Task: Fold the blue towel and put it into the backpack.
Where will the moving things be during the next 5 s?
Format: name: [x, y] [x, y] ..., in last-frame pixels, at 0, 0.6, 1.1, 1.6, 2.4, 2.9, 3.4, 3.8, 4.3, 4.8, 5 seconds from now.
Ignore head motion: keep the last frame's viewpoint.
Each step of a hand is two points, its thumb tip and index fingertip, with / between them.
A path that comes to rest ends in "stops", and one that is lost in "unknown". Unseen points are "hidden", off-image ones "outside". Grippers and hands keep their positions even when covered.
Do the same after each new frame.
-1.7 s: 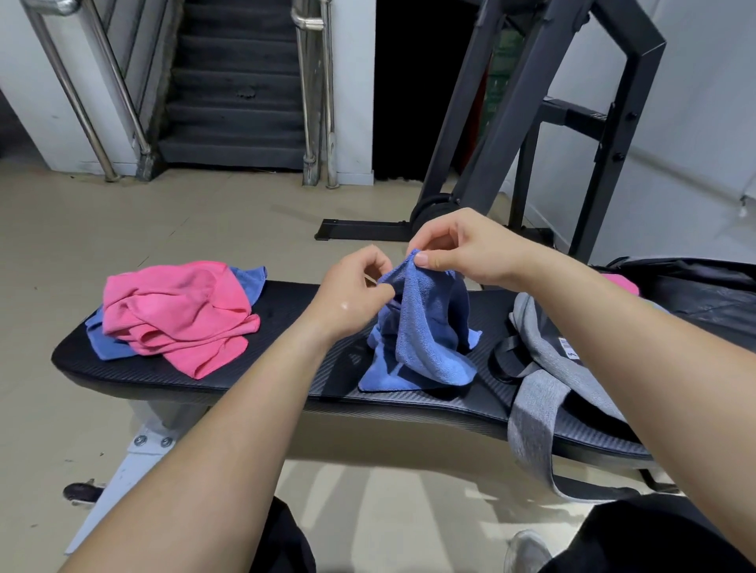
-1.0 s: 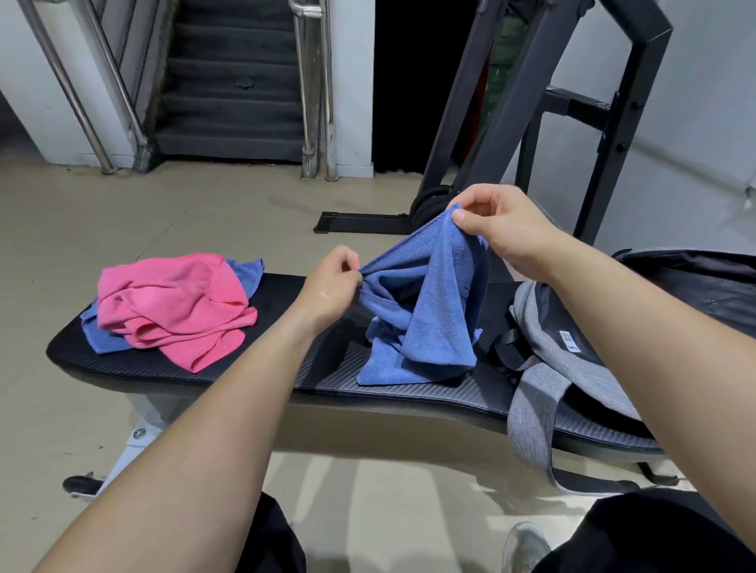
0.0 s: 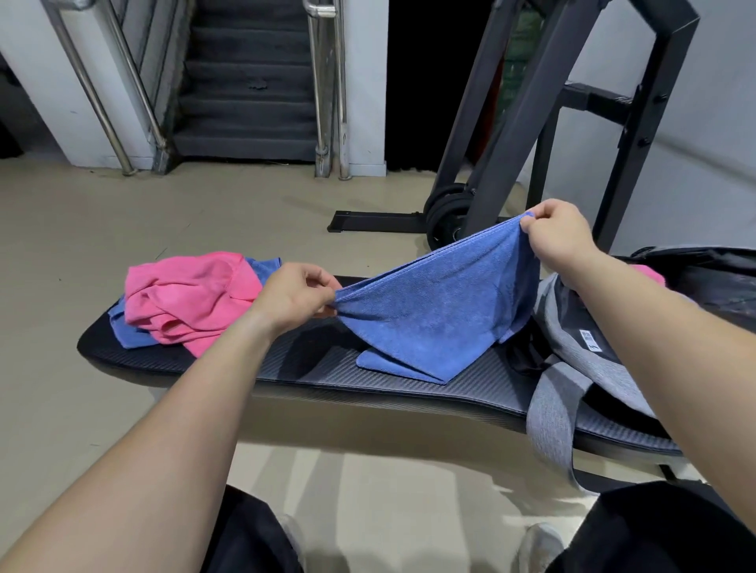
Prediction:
blue towel: [439, 301] [434, 250] [436, 243] [408, 312] [410, 335] [411, 338] [404, 337] [404, 338] [396, 338] [390, 313] [389, 315]
left hand: [328, 297]/[337, 298] [320, 167]/[324, 176] [291, 104]/[285, 119] [323, 217]/[320, 224] [314, 342]/[318, 342] [316, 369]/[319, 367] [395, 316]/[390, 300] [365, 327]/[355, 300] [326, 329]/[313, 331] [352, 270]/[354, 247] [384, 270]/[388, 252]
right hand: [529, 218]/[521, 223] [568, 167]/[560, 175] [596, 119]/[592, 137] [501, 219]/[494, 224] [507, 344]/[509, 343] [504, 358]/[496, 359] [415, 318]/[415, 293] [442, 335]/[448, 303] [409, 353]/[405, 314] [372, 349]/[377, 313] [382, 340]/[386, 310]

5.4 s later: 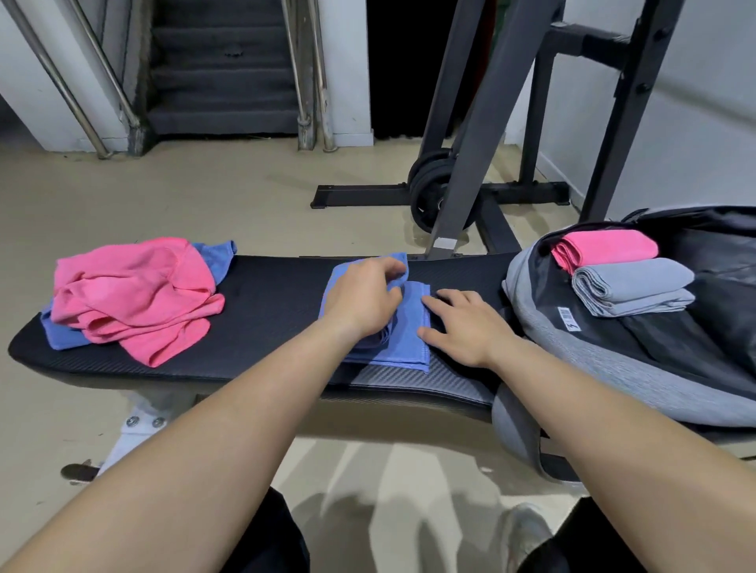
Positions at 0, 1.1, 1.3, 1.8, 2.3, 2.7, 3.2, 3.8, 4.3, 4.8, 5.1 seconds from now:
blue towel: [396, 325] [386, 317] [384, 318] [370, 340] [377, 332] [374, 320] [372, 323] [367, 331] [376, 332] [373, 337] [369, 338]
left hand: [391, 283]/[401, 262] [378, 309]/[372, 278] [371, 303]/[370, 274] [361, 319]/[337, 300] [343, 310]/[329, 295] [325, 292]/[332, 278] [321, 314]/[335, 305] [355, 316]/[332, 332] [362, 293]/[355, 299] [360, 298]/[352, 303] [355, 298]/[339, 290]
right hand: [419, 328]/[425, 294] [388, 317]/[404, 278] [387, 316]/[402, 281] [389, 324]/[401, 276] [396, 310]/[409, 291] [408, 298]/[409, 283] [419, 314]/[416, 303] [373, 326]/[404, 328] [377, 313]/[401, 308] [380, 304]/[389, 297] [380, 304]/[391, 283]

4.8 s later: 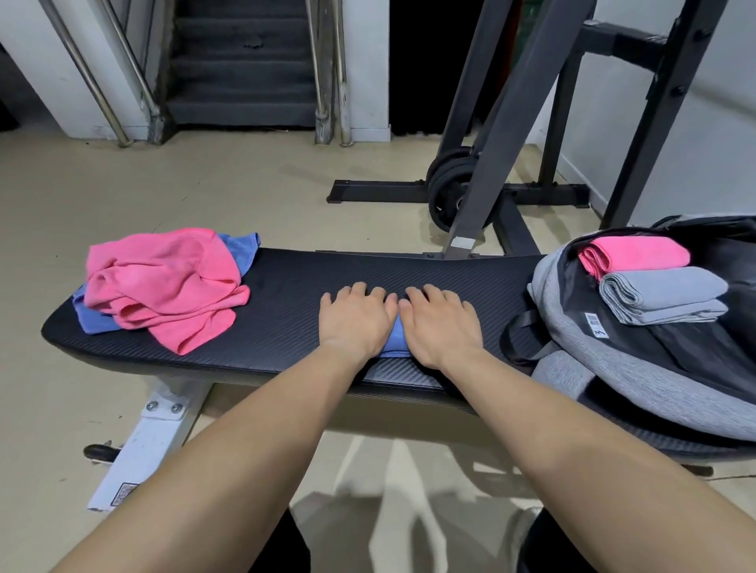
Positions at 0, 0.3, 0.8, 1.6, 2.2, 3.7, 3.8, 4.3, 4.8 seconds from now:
blue towel: [397, 334] [391, 333] [394, 330] [412, 330] [573, 328] [720, 333] stops
left hand: [386, 294]/[376, 299] [381, 294]/[363, 285] [382, 305]/[380, 300] [393, 309]/[381, 303] [540, 296]/[503, 279] [672, 307]/[664, 295] [662, 302]/[659, 297] [656, 309]/[659, 298] [643, 306]/[637, 282]
right hand: [406, 301]/[413, 295] [405, 302]/[416, 281] [414, 310]/[411, 296] [408, 330]/[416, 301] [570, 312]/[592, 292] [676, 333]/[703, 320] [668, 338]/[705, 312] [678, 337]/[723, 307] [680, 320]/[710, 308]

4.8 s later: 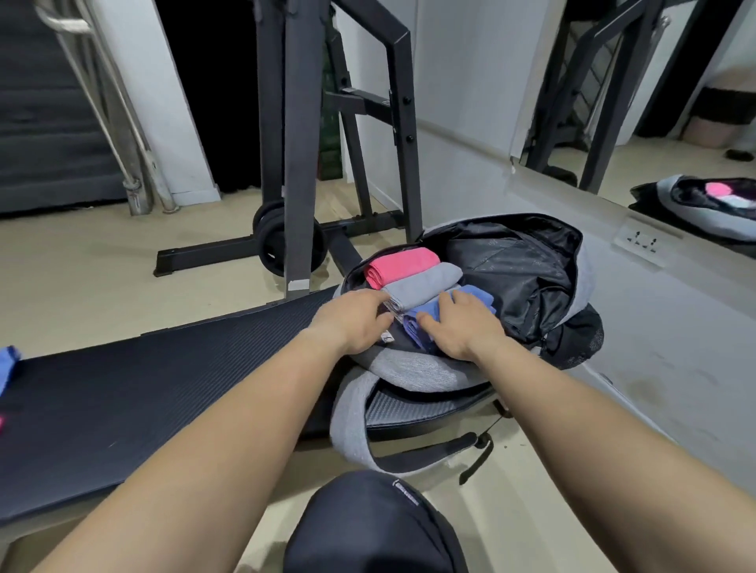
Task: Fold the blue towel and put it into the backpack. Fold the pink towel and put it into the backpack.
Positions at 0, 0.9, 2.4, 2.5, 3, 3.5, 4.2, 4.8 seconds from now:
blue towel: [437, 313] hidden [408, 331] stops
pink towel: [1, 422] outside [175, 404] [181, 399] [175, 394] [138, 349] [109, 416] [144, 396]
left hand: [389, 311]/[388, 292] outside [186, 373]/[160, 366] [193, 385]/[163, 363] [136, 362]/[155, 346] [35, 385]/[41, 363] [137, 389]/[137, 369] [111, 378]/[118, 361]
right hand: [420, 313]/[443, 296] outside [219, 353]/[231, 358] [208, 361]/[225, 357] [200, 344]/[207, 352] [208, 229]/[216, 236] [135, 394]/[149, 374] [184, 341]/[193, 349]

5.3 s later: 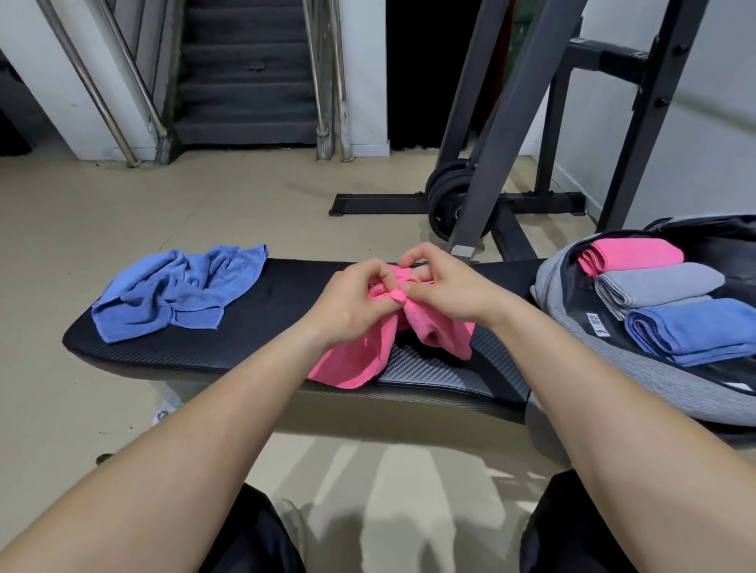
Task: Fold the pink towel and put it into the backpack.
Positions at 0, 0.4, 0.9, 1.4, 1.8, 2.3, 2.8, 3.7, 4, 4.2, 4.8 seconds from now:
pink towel: [387, 325] [388, 309] [392, 312] [388, 332] [386, 332] [388, 333] [388, 334] [446, 278] [439, 277] [425, 294] [448, 286]
left hand: [402, 298]/[391, 296] [361, 276]/[362, 269] [353, 269]/[354, 270] [389, 296]/[402, 289] [377, 293]/[400, 289] [396, 297]/[394, 295] [411, 298]/[394, 292] [416, 310]/[420, 298] [422, 336]/[432, 343] [396, 278]/[384, 261] [337, 300]/[343, 293]
right hand: [401, 288]/[399, 269] [424, 298]/[433, 306] [463, 291]/[479, 306] [400, 299]/[404, 302] [409, 296]/[402, 298] [405, 296]/[403, 301] [402, 302]/[404, 301] [470, 160]/[461, 168] [458, 173]/[443, 179] [451, 196]/[438, 205] [533, 179]/[519, 184]

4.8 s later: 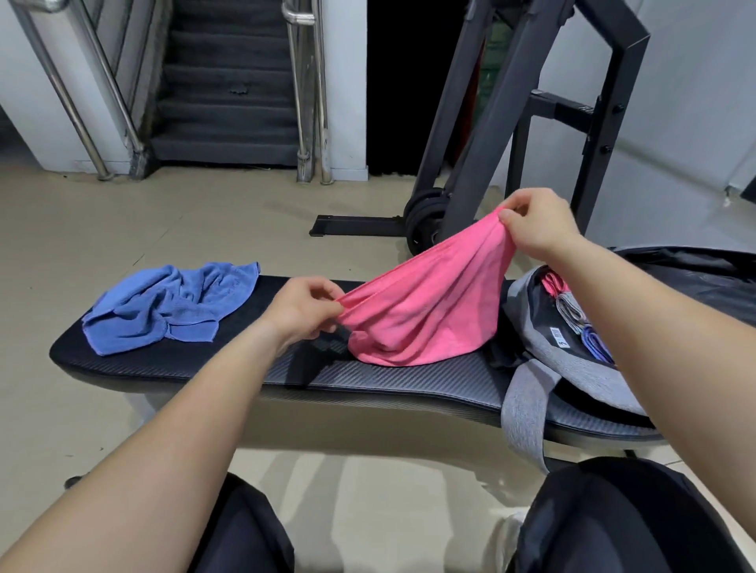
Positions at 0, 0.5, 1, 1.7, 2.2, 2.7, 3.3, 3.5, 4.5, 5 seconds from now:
pink towel: [435, 301] [423, 306] [409, 301] [405, 222] [409, 333] [396, 303] [396, 323] [396, 325] [390, 327] [387, 334]
left hand: [336, 314]/[342, 307] [348, 324]/[337, 313] [314, 264]/[307, 286] [275, 97]/[285, 105] [304, 200]/[301, 204] [317, 233]/[322, 236] [320, 336]/[321, 338] [325, 345]/[325, 345] [364, 319]/[343, 292] [322, 324]/[318, 318]
right hand: [505, 213]/[494, 216] [503, 226]/[492, 233] [505, 235]/[496, 242] [558, 161]/[539, 163] [510, 213]/[499, 224] [482, 241]/[469, 234] [461, 333]/[463, 318] [464, 341]/[460, 326] [409, 321]/[421, 292] [412, 331]/[412, 302]

